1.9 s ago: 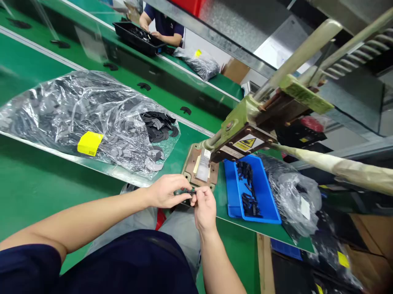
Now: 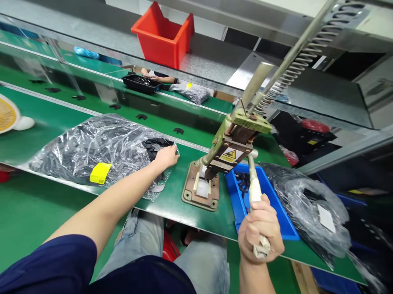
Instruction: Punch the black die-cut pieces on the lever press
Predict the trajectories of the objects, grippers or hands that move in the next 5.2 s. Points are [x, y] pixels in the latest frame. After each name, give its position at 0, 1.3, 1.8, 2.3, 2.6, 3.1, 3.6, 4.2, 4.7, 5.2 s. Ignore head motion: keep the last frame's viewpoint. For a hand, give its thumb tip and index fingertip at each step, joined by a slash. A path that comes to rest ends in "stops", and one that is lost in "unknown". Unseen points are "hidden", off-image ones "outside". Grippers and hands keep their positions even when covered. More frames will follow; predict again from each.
curved black die-cut piece: [175, 150] [201, 173] [202, 172] [201, 174] [199, 180] [203, 182] stops
curved black die-cut piece with grey backing: hidden hidden hidden hidden hidden hidden [159, 187] [163, 188] [183, 176] [199, 173]
left hand: [179, 157]/[176, 153] [205, 177]/[197, 175] [206, 178]/[203, 173] [208, 178]/[204, 174] [206, 175]/[202, 175] [186, 169]/[186, 168] [156, 189]/[163, 180] [160, 193]/[163, 187] [183, 180]/[185, 176] [202, 175]/[196, 178]

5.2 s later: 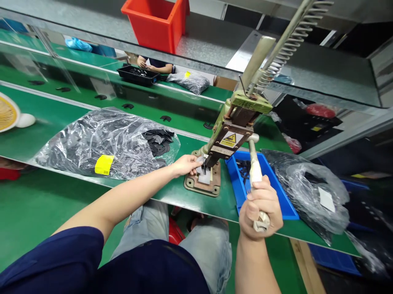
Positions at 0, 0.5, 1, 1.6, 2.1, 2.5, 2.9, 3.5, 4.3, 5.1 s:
tape-wrapped press lever: [255, 173] [255, 171] [255, 172] [321, 145] stops
narrow black plastic clip: [206, 168] [206, 168] [206, 168] [204, 168] [210, 193] [216, 198] [214, 199] [211, 195] [210, 190] hidden
curved black die-cut piece: [205, 169] [205, 169] [205, 169] [202, 168] [208, 193] [213, 197] [212, 198] [207, 192] [211, 201] hidden
curved black die-cut piece with grey backing: [200, 161] [199, 160] [197, 166] [195, 167] [199, 188] [204, 192] [203, 191] [200, 186] [207, 198] hidden
left hand: [204, 162]/[198, 166] [202, 164]/[197, 164] [203, 167]/[198, 165] [202, 166]/[193, 168] [208, 189]/[198, 191] [215, 194]/[204, 194] [214, 196]/[203, 196] [209, 183]/[200, 179] [204, 190]/[200, 192] [185, 193]/[181, 196]
right hand: [251, 201]/[250, 206] [250, 201]/[249, 207] [252, 202]/[250, 208] [284, 167]/[308, 155] [203, 190]/[203, 190] [208, 193]/[208, 193] [207, 195]/[208, 194] [208, 197]/[207, 192] [221, 199]/[216, 197] [260, 167]/[264, 164]

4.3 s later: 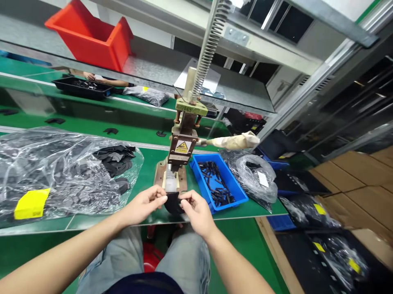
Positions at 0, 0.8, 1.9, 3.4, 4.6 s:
tape-wrapped press lever: [226, 142] [226, 142] [226, 142] [221, 144] [206, 171]
narrow black plastic clip: hidden hidden [219, 183] [166, 176] [169, 173]
left hand: [166, 196]/[164, 199] [152, 205]/[148, 209] [154, 203]/[152, 204] [164, 176]/[168, 175] [136, 149]/[136, 149]
right hand: [183, 200]/[179, 200] [216, 164]/[218, 161] [221, 185]/[220, 182] [242, 137]/[234, 131] [202, 198]/[202, 202]

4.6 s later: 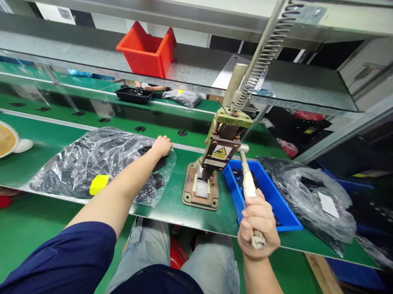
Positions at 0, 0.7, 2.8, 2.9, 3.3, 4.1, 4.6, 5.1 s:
curved black die-cut piece: hidden [179, 177] [199, 178] stops
curved black die-cut piece with grey backing: hidden hidden hidden hidden hidden [155, 183] [171, 183] [175, 181]
left hand: [171, 150]/[170, 150] [175, 179]/[175, 177] [205, 180]/[200, 178] [205, 180]/[201, 178] [199, 173]/[195, 177] [153, 190]/[151, 181] [168, 186]/[168, 179] [173, 181]/[175, 181]
right hand: [244, 219]/[243, 224] [243, 219]/[243, 223] [241, 219]/[245, 222] [239, 216]/[248, 215] [242, 214]/[244, 220] [242, 211]/[243, 217] stops

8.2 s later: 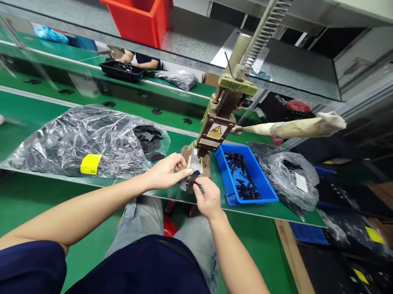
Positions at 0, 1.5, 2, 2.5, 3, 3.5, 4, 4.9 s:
tape-wrapped press lever: [287, 129] [287, 129] [287, 129] [287, 129] [287, 129] [287, 129] [287, 129] [239, 160]
narrow black plastic clip: hidden hidden hidden [242, 171] [196, 193] [191, 194] [192, 162] [196, 159]
left hand: [193, 175]/[186, 172] [178, 187]/[173, 191] [179, 186]/[174, 188] [178, 184]/[173, 186] [197, 199]/[198, 192] [195, 197]/[193, 194] [191, 164]/[189, 164] [170, 152]/[170, 149]
right hand: [195, 186]/[192, 183] [251, 131]/[256, 129] [235, 188]/[234, 174] [243, 172]/[241, 171] [203, 191]/[202, 189] [201, 192]/[198, 189] [250, 163]/[257, 150] [234, 186]/[235, 193]

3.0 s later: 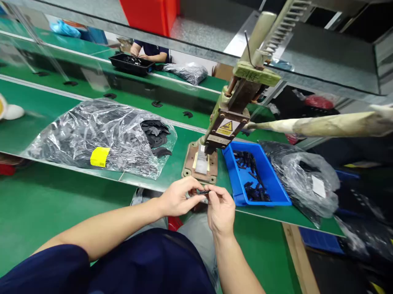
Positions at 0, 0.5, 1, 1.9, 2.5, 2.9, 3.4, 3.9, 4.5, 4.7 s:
tape-wrapped press lever: [322, 126] [322, 126] [322, 126] [251, 159] [252, 160] [254, 160] [255, 160] [252, 160] stops
narrow black plastic clip: [202, 192] [196, 193] [198, 159] [203, 156] stops
curved black die-cut piece: hidden hidden hidden [171, 142] [188, 149] [202, 153] [203, 156] stops
left hand: [202, 198]/[204, 191] [200, 196]/[198, 193] [197, 161]/[194, 161] [175, 148]/[176, 144] [192, 149]/[187, 153] [205, 154]/[202, 154] [205, 157]/[203, 156] [179, 150]/[178, 149] [165, 154]/[164, 149] [165, 152]/[168, 147]
right hand: [209, 189]/[207, 187] [206, 190]/[204, 187] [264, 163]/[273, 149] [244, 188]/[244, 194] [245, 189]/[244, 194] [245, 191]/[244, 195] [247, 191]/[245, 196] [245, 187]/[244, 193] stops

